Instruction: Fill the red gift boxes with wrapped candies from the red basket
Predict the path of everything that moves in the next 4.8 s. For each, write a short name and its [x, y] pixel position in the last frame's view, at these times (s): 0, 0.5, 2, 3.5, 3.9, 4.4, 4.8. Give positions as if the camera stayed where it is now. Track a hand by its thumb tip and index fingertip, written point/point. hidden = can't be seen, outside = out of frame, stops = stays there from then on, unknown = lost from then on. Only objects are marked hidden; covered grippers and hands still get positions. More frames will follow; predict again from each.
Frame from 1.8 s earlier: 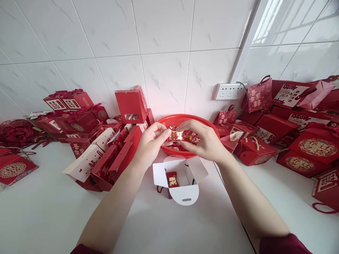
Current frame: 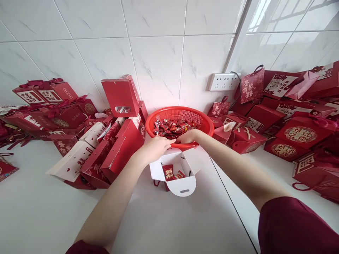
red candy packet with white print: hidden hidden hidden [178, 131] [180, 134] [180, 150] [183, 175]
left hand: [172, 145]/[178, 141] [171, 144]/[173, 146] [171, 145]/[172, 145] [174, 131]/[171, 138] [180, 142]/[179, 146] [180, 140]/[194, 154] [183, 151]/[179, 138]
right hand: [181, 151]/[177, 151] [180, 148]/[169, 139] [161, 141]/[161, 140] [183, 136]/[179, 123] [189, 126]/[183, 115] [183, 136]/[181, 132] [192, 133]/[187, 133]

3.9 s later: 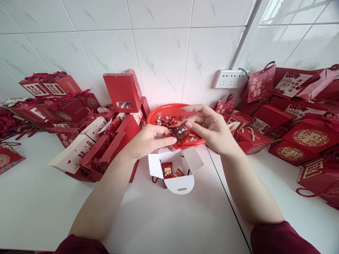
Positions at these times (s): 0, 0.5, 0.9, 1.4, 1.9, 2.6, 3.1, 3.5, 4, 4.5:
red gift box with gold emblem and red cord handles: [175, 169] [175, 169] [175, 169] [177, 170] [178, 172] [172, 176] [172, 179] [175, 179] [173, 179] [41, 80]
red candy packet with white print: [180, 132] [179, 148] [180, 173] [180, 173] hidden hidden hidden hidden hidden hidden
left hand: [179, 140]/[177, 144] [178, 138]/[193, 153] [181, 149]/[179, 135] [174, 150]/[162, 155] [171, 163]/[169, 165] [167, 165]/[167, 154] [171, 180]/[167, 171] [180, 190]/[176, 170] [171, 196]/[179, 167] [34, 74]/[11, 50]
right hand: [188, 124]/[183, 112] [182, 134]/[180, 130] [191, 132]/[186, 131] [192, 148]/[196, 148] [183, 172]/[175, 163] [187, 198]/[180, 189] [182, 173]/[193, 175] [190, 167]/[193, 166] [201, 160]/[200, 155] [202, 147]/[203, 147]

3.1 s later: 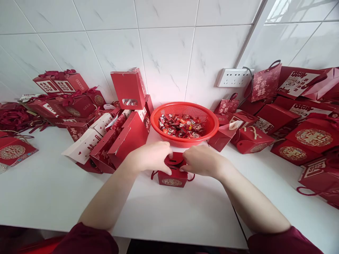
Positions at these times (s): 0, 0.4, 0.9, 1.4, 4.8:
red gift box with gold emblem and red cord handles: [173, 171] [176, 171] [174, 171] [56, 74] hidden
left hand: [172, 171]/[168, 164] [181, 181]/[177, 164] [172, 186]/[180, 161] [51, 69]/[31, 47] unknown
right hand: [183, 166]/[193, 168] [191, 160]/[193, 160] [201, 154]/[200, 150] [203, 142]/[204, 142] [251, 132]/[267, 126]

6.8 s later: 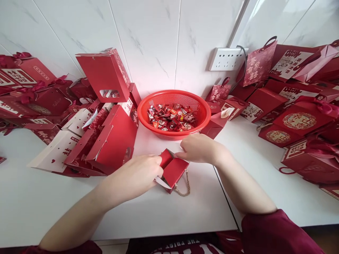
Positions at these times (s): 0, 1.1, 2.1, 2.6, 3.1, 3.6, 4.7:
red gift box with gold rope handles: [173, 170] [168, 164] [169, 162] [164, 167] [166, 175] [171, 159] [174, 156]
left hand: [151, 175]/[150, 184] [159, 170]/[153, 182] [161, 161]/[166, 155] [159, 157]/[169, 144] [157, 145]/[156, 150] [173, 173]/[157, 169] [171, 167]/[169, 160]
right hand: [178, 153]/[190, 156] [169, 151]/[168, 156] [172, 172]/[175, 176] [165, 181]/[172, 181] [186, 178]/[189, 185] unknown

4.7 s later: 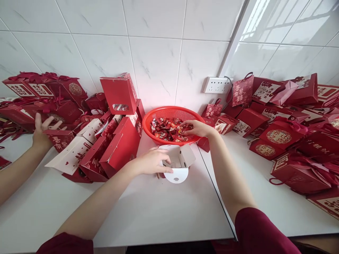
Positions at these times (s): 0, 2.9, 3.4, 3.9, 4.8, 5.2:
small bright red wrapped candy: hidden hidden hidden [175, 137] [175, 163] [175, 163]
left hand: [173, 173]/[171, 167] [173, 171]/[168, 177] stops

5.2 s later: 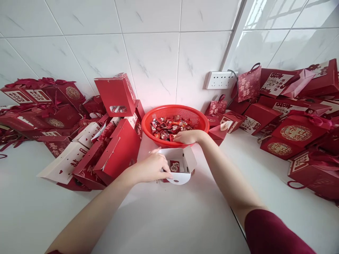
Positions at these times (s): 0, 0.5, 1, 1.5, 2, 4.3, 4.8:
long red and black wrapped candy: hidden hidden hidden hidden [168, 130] [159, 154] [160, 156]
left hand: [174, 175]/[168, 182] [175, 177]/[167, 181] [176, 176]/[168, 181] [176, 181]/[170, 186] [176, 174]/[170, 178] [160, 137]/[155, 148] [162, 139]/[158, 149]
right hand: [177, 144]/[179, 148] [170, 139]/[165, 135] [176, 143]/[164, 139] [173, 144]/[171, 138] [170, 132]/[171, 131] unknown

